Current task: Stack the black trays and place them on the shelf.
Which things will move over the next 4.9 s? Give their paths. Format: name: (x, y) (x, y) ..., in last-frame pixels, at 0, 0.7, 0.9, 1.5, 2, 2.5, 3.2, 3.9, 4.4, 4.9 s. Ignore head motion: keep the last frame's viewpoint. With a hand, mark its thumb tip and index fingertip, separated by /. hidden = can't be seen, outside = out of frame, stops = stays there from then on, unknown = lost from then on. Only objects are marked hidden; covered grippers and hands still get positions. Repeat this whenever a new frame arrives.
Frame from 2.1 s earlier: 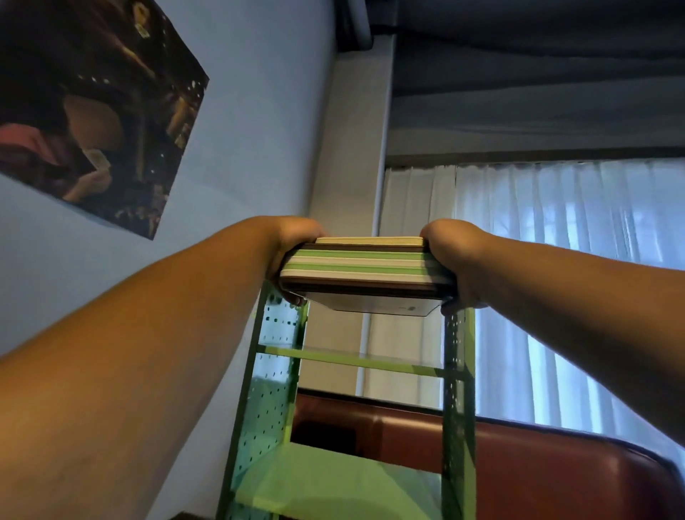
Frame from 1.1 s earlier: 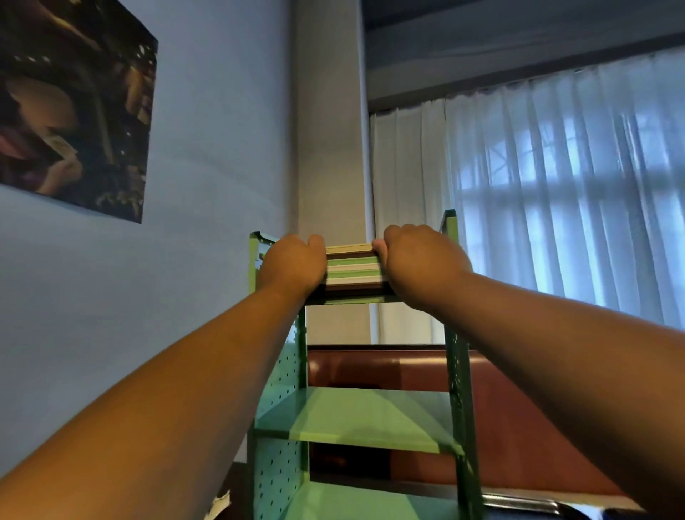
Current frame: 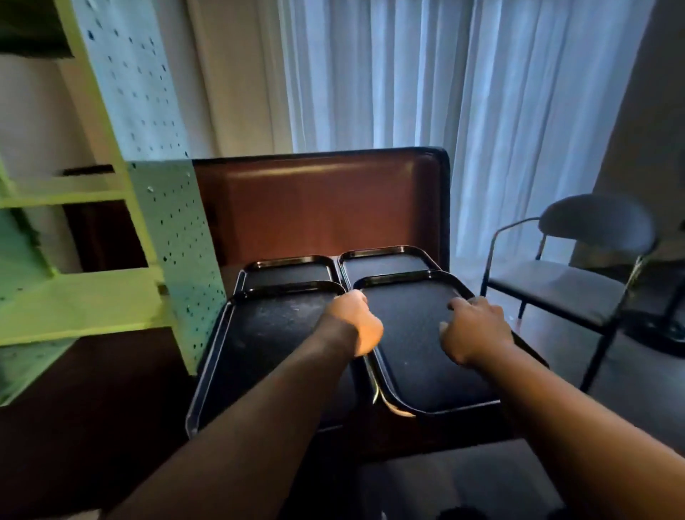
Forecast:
black tray: (433, 338) (442, 340) (430, 295) (406, 292) (422, 284) (342, 303) (285, 361) (292, 342) (294, 299) (286, 303)
black tray: (273, 348) (273, 348) (273, 348) (273, 348) (273, 348) (273, 348) (290, 382) (308, 418) hidden hidden
left hand: (374, 325)/(372, 319) (382, 309)/(382, 312) (367, 281)/(367, 285) (359, 275)/(357, 279) (347, 281)/(345, 285) (269, 327)/(258, 332) (200, 394)/(198, 406) (227, 367)/(205, 373) (266, 325)/(239, 305) (268, 355)/(256, 332)
right hand: (441, 323)/(451, 310) (502, 325)/(498, 319) (492, 276)/(492, 269) (447, 282)/(453, 280) (469, 267)/(475, 272) (410, 298)/(404, 312) (346, 342)/(348, 343) (364, 342)/(362, 342) (349, 293)/(350, 299) (345, 301)/(349, 305)

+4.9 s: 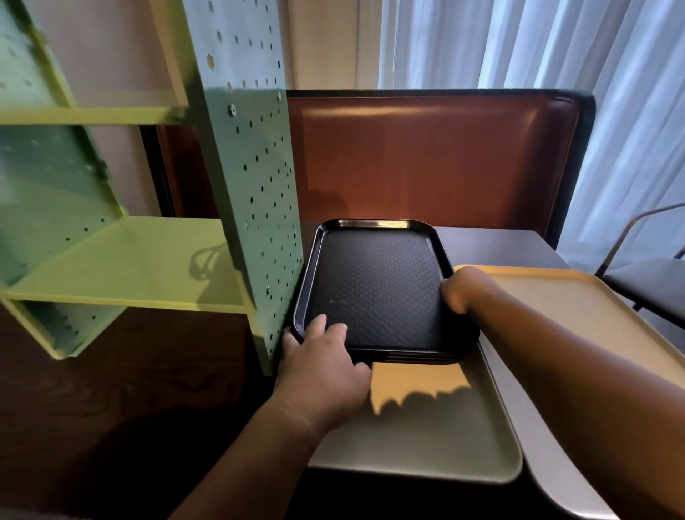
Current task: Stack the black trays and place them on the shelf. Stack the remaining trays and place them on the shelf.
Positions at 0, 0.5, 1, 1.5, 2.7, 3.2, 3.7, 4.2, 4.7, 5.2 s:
black tray: (378, 287) (376, 283) (388, 265) (472, 272) hidden hidden outside (119, 123) (139, 110) (126, 99)
left hand: (357, 359)/(339, 320) (322, 361)/(339, 335) (342, 328)/(333, 308) (297, 261)/(300, 271) unknown
right hand: (452, 294)/(452, 298) (454, 288)/(450, 291) (453, 250)/(450, 253) (624, 259)/(592, 269) unknown

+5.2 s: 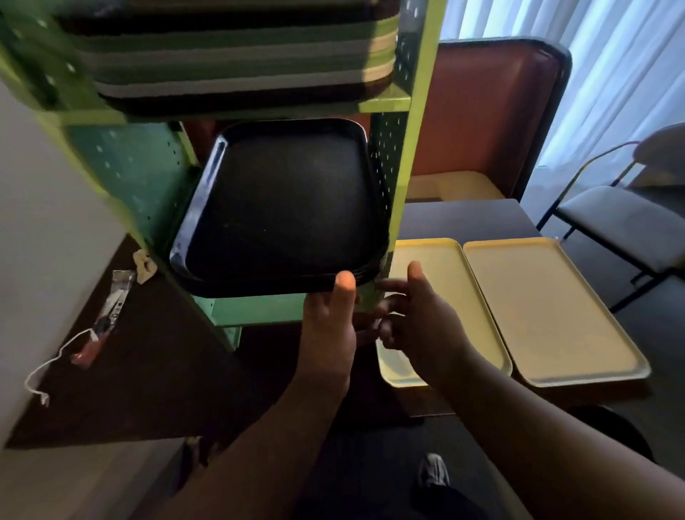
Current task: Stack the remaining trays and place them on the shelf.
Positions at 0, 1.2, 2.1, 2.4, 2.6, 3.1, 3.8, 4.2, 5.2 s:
black tray: (287, 204) hidden (310, 254) stops
cream tray: (551, 308) (545, 306) (429, 305) (428, 307) (424, 308) (425, 308) (432, 308) (482, 322) (370, 380)
pale greenish cream tray: (449, 295) (449, 295) (449, 295) (449, 295) (449, 306) (447, 334) (444, 372) (495, 358) (375, 458)
left hand: (347, 265)/(352, 273) (517, 340)/(496, 324) (387, 349)/(380, 331) (381, 363)/(379, 346) (382, 363)/(373, 347) (386, 369)/(384, 352) (393, 365)/(389, 359) (421, 365)/(437, 380) outside
right hand: (408, 263)/(373, 289) (626, 312)/(622, 321) (503, 318)/(496, 320) (505, 331)/(495, 325) (503, 337)/(486, 334) (498, 326)/(494, 313) (508, 342)/(503, 330) (571, 358)/(558, 356) outside

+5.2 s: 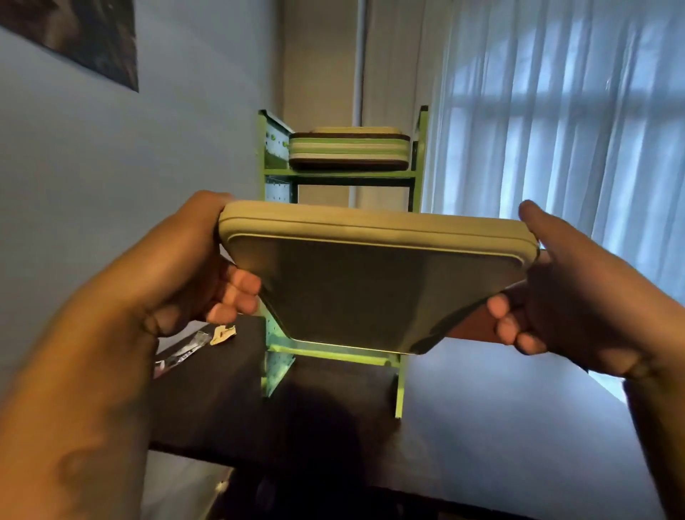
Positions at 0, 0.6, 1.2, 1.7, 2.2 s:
cream tray: (377, 218) (334, 272) (334, 341) (336, 333) (341, 331)
pale greenish cream tray: (375, 281) (323, 295) (325, 382) (332, 369) (338, 365)
left hand: (241, 203)/(270, 261) (230, 264)/(253, 285) (281, 352)/(266, 352) (295, 353)/(270, 342) (319, 362)/(278, 339)
right hand: (521, 199)/(468, 276) (431, 263)/(395, 290) (375, 372)/(387, 360) (378, 360)/(392, 350) (377, 357)/(397, 351)

